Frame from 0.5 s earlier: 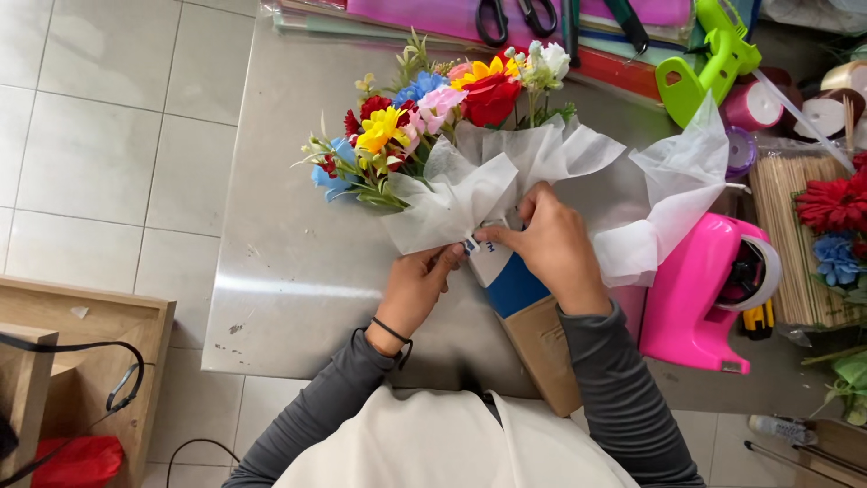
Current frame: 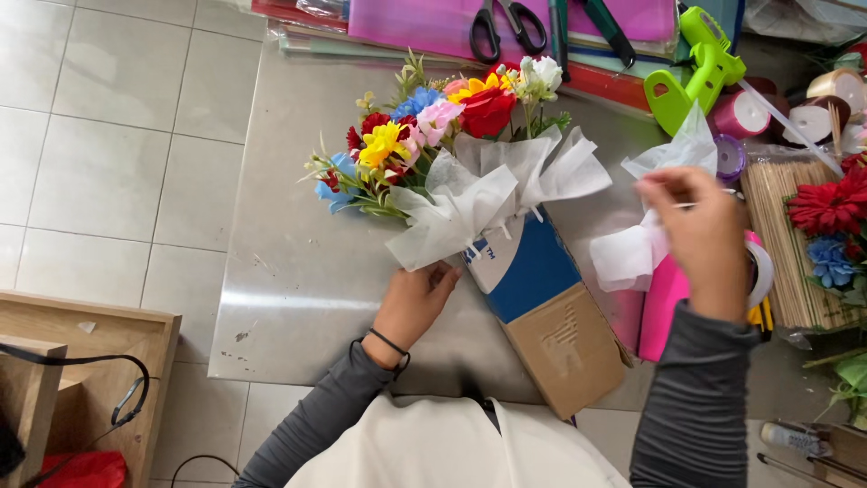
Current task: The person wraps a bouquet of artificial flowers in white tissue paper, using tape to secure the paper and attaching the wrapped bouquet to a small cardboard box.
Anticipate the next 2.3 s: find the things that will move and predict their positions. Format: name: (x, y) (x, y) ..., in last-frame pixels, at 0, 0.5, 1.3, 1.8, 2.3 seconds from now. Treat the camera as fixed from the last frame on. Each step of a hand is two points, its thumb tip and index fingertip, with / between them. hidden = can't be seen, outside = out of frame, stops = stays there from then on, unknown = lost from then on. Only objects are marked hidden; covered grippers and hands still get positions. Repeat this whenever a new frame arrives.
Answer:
folded white tissue paper piece: (673, 163) (663, 181) (508, 186) (473, 207) (477, 195)
left hand: (458, 271)/(445, 288) (502, 323)/(495, 335) (503, 179)/(492, 167) (496, 300)/(508, 275) (470, 260)/(481, 243)
right hand: (640, 186)/(647, 182) (704, 200)/(701, 182) (507, 246)/(506, 239) (488, 242)/(491, 241) (494, 240)/(497, 245)

